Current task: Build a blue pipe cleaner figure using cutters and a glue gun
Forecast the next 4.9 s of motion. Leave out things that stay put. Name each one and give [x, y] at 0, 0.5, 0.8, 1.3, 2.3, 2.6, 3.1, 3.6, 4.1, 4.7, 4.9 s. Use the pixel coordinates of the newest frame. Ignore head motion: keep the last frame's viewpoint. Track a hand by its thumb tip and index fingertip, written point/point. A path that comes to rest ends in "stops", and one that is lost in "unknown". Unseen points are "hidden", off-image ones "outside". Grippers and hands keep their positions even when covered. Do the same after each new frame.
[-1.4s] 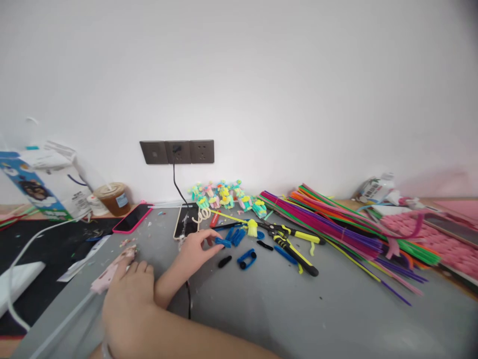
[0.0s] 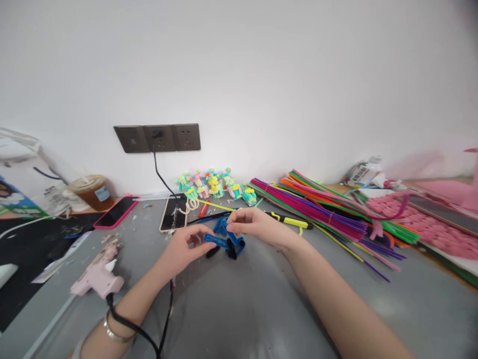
blue pipe cleaner figure body: [215, 240] [214, 238] [214, 237] [204, 224] [218, 245] stops
longer blue pipe cleaner piece: [232, 237] [245, 219] [246, 228] [269, 195] [223, 236] [222, 236] [222, 236] [245, 224] [242, 222] [255, 230] [259, 242]
short black pipe cleaner piece: [232, 251] [231, 240] [223, 260] [223, 260] [223, 260] [223, 260] [223, 260] [231, 261] [244, 256] [244, 256] [241, 253]
left hand: [215, 243]/[214, 240] [214, 241]/[212, 237] [211, 239]/[209, 235] [202, 228]/[199, 225] [217, 246]/[216, 244] stops
right hand: [228, 229]/[233, 231] [243, 223]/[245, 222] [234, 240]/[230, 235] [265, 198]/[265, 201] [219, 237]/[222, 235] [219, 236]/[222, 236] [218, 236]/[221, 235] [242, 218]/[233, 212] [242, 217]/[241, 214] [239, 221]/[248, 226] [242, 233]/[251, 243]

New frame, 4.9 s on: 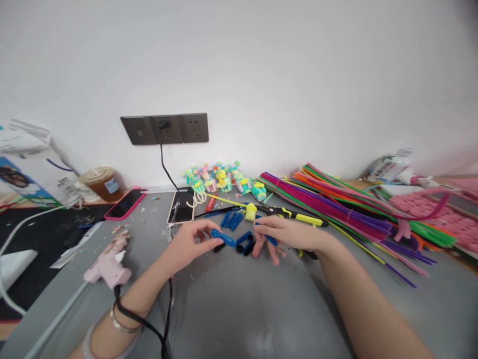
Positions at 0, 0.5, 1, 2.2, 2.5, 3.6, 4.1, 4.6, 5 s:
longer blue pipe cleaner piece: [269, 238] [270, 201] [269, 201] hidden hidden hidden hidden hidden hidden
short black pipe cleaner piece: [249, 248] [275, 242] [270, 230] hidden hidden hidden hidden hidden hidden
short blue pipe cleaner piece: hidden hidden hidden [242, 222] [243, 221] [225, 224] [228, 230] [235, 221] [231, 220]
right hand: [251, 228]/[260, 239] [270, 193]/[272, 208] [273, 199]/[270, 204] [237, 225]/[235, 227] [239, 223]/[239, 226] [231, 225]/[233, 224] [227, 234]/[230, 232] [233, 227]/[239, 226] [234, 224]/[239, 227]

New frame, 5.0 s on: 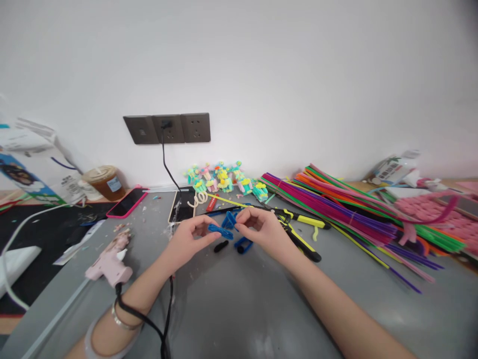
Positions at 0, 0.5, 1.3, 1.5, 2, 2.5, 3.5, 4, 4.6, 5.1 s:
short blue pipe cleaner piece: [232, 220] [227, 227] [223, 226] [223, 226] [221, 225] [222, 225] [219, 228] stops
right hand: [235, 225]/[240, 227] [232, 229]/[237, 233] [230, 227]/[234, 228] [230, 227]/[233, 228] [229, 228]/[231, 229] [232, 222]/[232, 224] [227, 230]/[221, 231] stops

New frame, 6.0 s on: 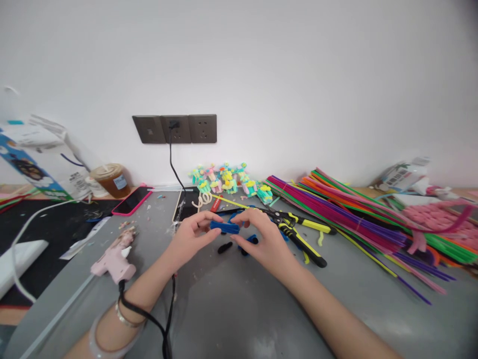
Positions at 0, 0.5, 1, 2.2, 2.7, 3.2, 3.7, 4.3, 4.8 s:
right hand: [233, 233]/[233, 226] [314, 185]/[328, 189] [238, 229]/[237, 212] [242, 227]/[239, 226] [242, 229]/[240, 230] [242, 230]/[240, 230] [242, 230]/[240, 232] [242, 231]/[240, 233] [254, 213]/[249, 207]

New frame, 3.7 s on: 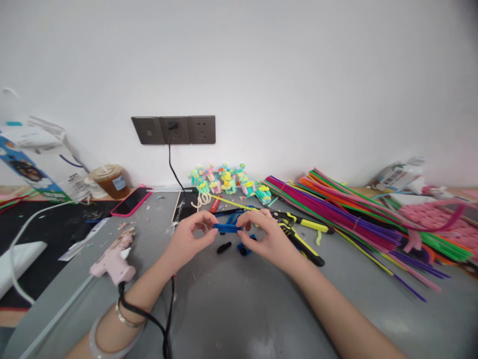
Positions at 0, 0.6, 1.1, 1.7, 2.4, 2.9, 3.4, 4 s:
blue pipe cleaner figure body: [227, 228] [225, 229] [219, 223] [217, 219] [216, 220] [222, 229] stops
short blue pipe cleaner piece: hidden hidden hidden [231, 219] [231, 219] [231, 222] [246, 205] [267, 188]
left hand: [215, 229]/[217, 227] [220, 232]/[219, 226] [216, 226]/[215, 223] [214, 221]/[212, 219] [215, 223]/[211, 219] [221, 233]/[220, 226] stops
right hand: [241, 230]/[239, 232] [241, 231]/[239, 233] [253, 213]/[248, 207] [242, 223]/[236, 223] [240, 216]/[236, 219] [235, 218]/[231, 220] [246, 211]/[247, 213] [266, 194]/[269, 196]

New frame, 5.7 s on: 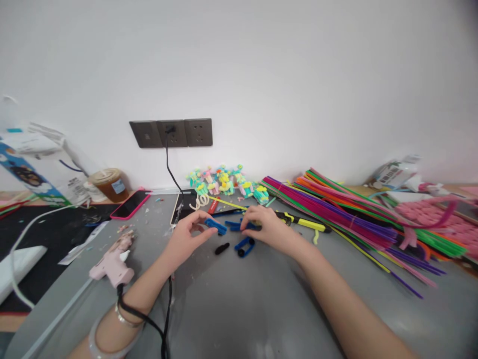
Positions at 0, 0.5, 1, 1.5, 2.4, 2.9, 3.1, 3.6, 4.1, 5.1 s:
short blue pipe cleaner piece: [239, 229] [238, 241] [245, 215] [230, 232] [227, 232] [228, 240] stops
left hand: [216, 228]/[213, 225] [216, 229]/[214, 226] [217, 230]/[214, 226] [221, 236]/[219, 232] [220, 234]/[221, 230] [218, 234]/[224, 232] [221, 239]/[227, 238] [220, 235]/[224, 225] [218, 233]/[218, 226] [215, 231]/[217, 225]
right hand: [242, 230]/[242, 232] [241, 238]/[241, 240] [243, 212]/[246, 215] [226, 227]/[231, 232] [225, 227]/[231, 230] [228, 224]/[228, 222] [222, 232]/[225, 231] [235, 212]/[239, 222] [222, 234]/[225, 230] [138, 298]/[137, 268]

